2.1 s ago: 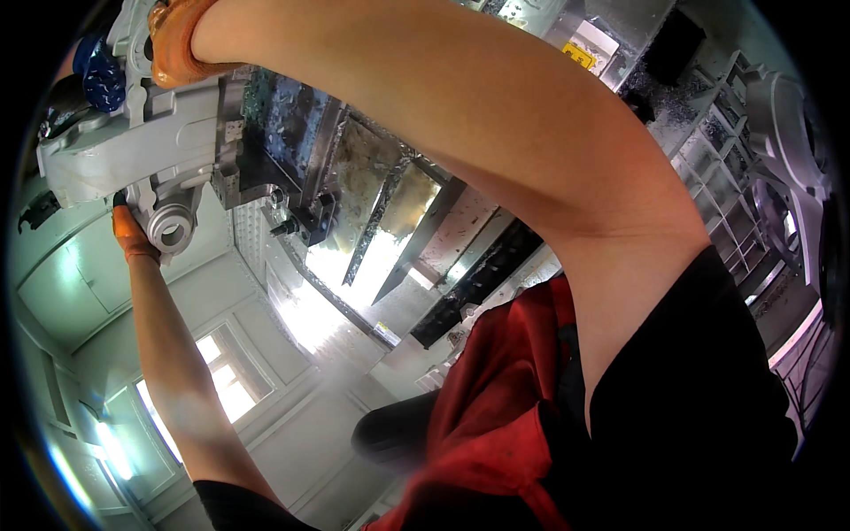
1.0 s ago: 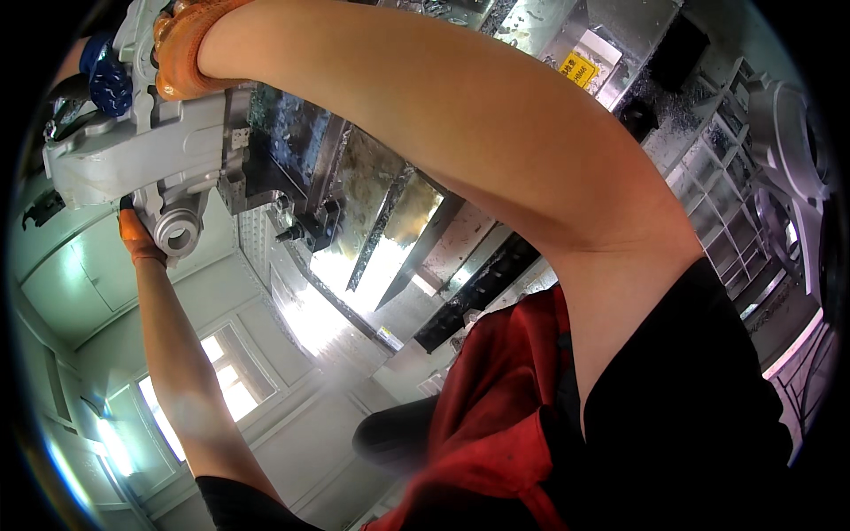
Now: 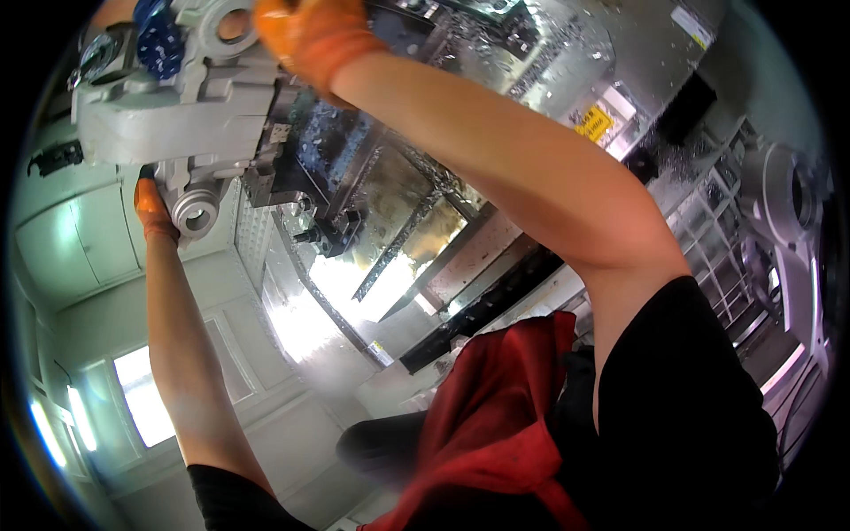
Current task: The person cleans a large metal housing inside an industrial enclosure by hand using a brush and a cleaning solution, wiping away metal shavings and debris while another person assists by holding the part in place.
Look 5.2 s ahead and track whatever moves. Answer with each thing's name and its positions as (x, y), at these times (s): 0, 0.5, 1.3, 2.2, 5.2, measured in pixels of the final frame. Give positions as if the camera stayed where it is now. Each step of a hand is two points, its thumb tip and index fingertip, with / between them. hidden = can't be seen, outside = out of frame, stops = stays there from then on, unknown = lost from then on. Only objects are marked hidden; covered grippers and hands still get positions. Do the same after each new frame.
large silver cast metal housing: (183, 113) (226, 94) (225, 75) (192, 85) (238, 114)
left hand: (149, 167)/(160, 160) (155, 175)/(157, 168) (160, 153)/(160, 154) (165, 151)/(169, 152) (155, 161)/(151, 159)
right hand: outside (347, 76)/(338, 85) (358, 68)/(342, 79) (283, 3)/outside (253, 16)/outside

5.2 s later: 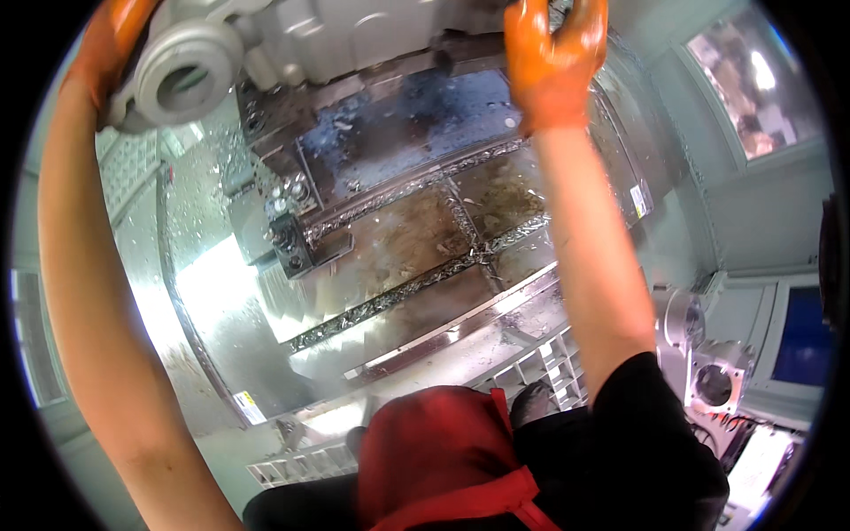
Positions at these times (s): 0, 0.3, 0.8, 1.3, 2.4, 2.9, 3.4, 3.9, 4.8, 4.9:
large silver cast metal housing: (345, 20) outside outside outside outside outside outside outside hidden hidden
right hand: outside (378, 265)/(399, 217) (319, 244)/(308, 227) (327, 281)/(318, 265) (423, 379)/(402, 340) (419, 373)/(393, 351) (399, 377)/(370, 366) (390, 366)/(392, 365) (394, 393)/(361, 360) (389, 396)/(358, 362)

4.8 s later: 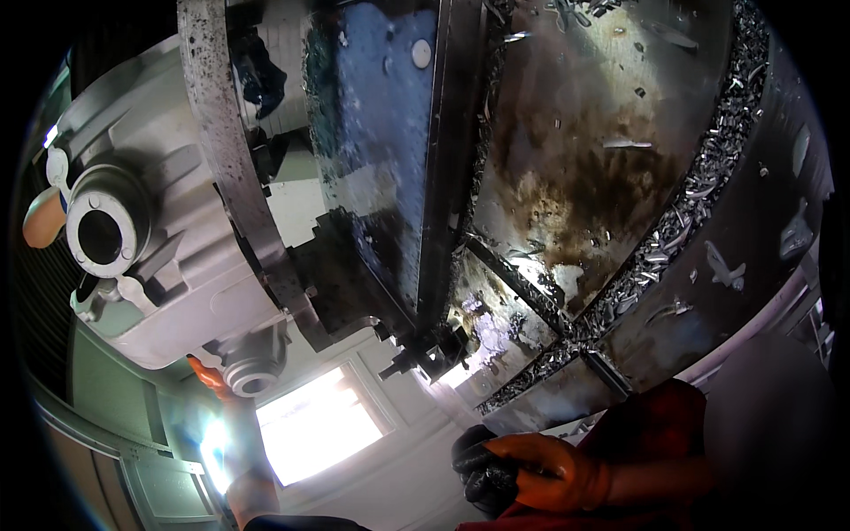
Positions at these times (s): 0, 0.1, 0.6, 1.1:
large silver cast metal housing: (166, 259) (165, 260) (194, 258) (251, 208)
left hand: (211, 345)/(220, 322) (210, 344)/(219, 322) (206, 339)/(211, 319) (218, 324)/(215, 302)
right hand: (504, 483)/(466, 459) (501, 484)/(468, 458) (397, 278)/(387, 230) (370, 151)/(354, 137)

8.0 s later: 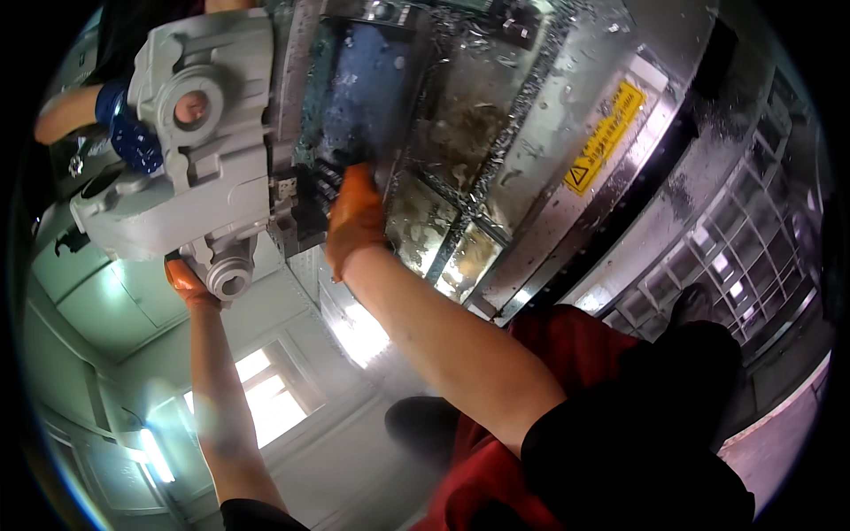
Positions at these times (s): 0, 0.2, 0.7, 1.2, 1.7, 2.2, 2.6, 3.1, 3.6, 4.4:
large silver cast metal housing: (199, 179) (198, 180) (222, 149) (231, 144) (229, 139) (231, 136) (236, 134) (220, 144) (201, 160) (201, 168)
left hand: (170, 245)/(182, 231) (169, 243)/(183, 230) (177, 240)/(181, 228) (186, 234)/(186, 224) (184, 240)/(183, 231) (185, 237)/(182, 229) (183, 230)/(184, 221) (182, 229)/(182, 221) (175, 229)/(176, 224) (169, 238)/(172, 229)
right hand: (366, 155)/(355, 167) (333, 162)/(333, 183) (354, 171)/(340, 185) (361, 202)/(335, 207) (342, 217)/(316, 220) (338, 229)/(317, 234) (351, 239)/(329, 238) (353, 199)/(340, 192) (207, 61)/(184, 37) (204, 55)/(176, 40)

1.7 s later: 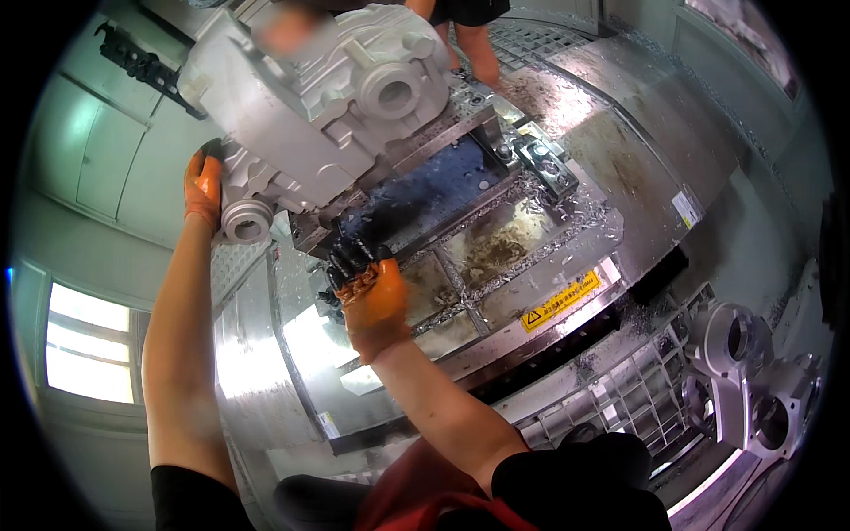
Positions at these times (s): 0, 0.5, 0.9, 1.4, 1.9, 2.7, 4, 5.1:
large silver cast metal housing: (312, 119) (317, 119) (331, 123) (323, 118) (313, 115) (306, 119) (332, 103) (327, 120)
left hand: (212, 154)/(210, 146) (216, 151)/(212, 144) (224, 145)/(224, 140) (227, 143)/(224, 138) (230, 137)/(222, 134) (223, 138)/(218, 134) unknown
right hand: (384, 246)/(361, 235) (374, 253)/(352, 245) (373, 267)/(351, 255) (426, 239)/(414, 229) (403, 66)/(407, 33) (411, 63)/(405, 30) (409, 65)/(413, 36) (496, 117)/(504, 97)

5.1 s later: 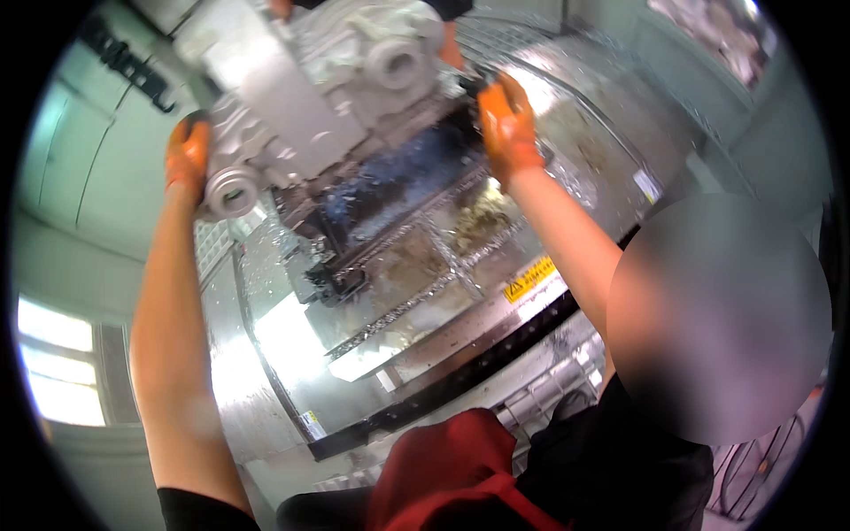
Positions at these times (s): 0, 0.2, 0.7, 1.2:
large silver cast metal housing: (312, 100) (306, 94) (292, 87) (298, 99)
left hand: (208, 117)/(202, 113) (200, 118)/(196, 115) (189, 120)/(188, 113) (173, 128)/(177, 120)
right hand: (488, 94)/(493, 78) (484, 91)/(490, 81) (493, 99)/(492, 93) (393, 108)/(431, 66)

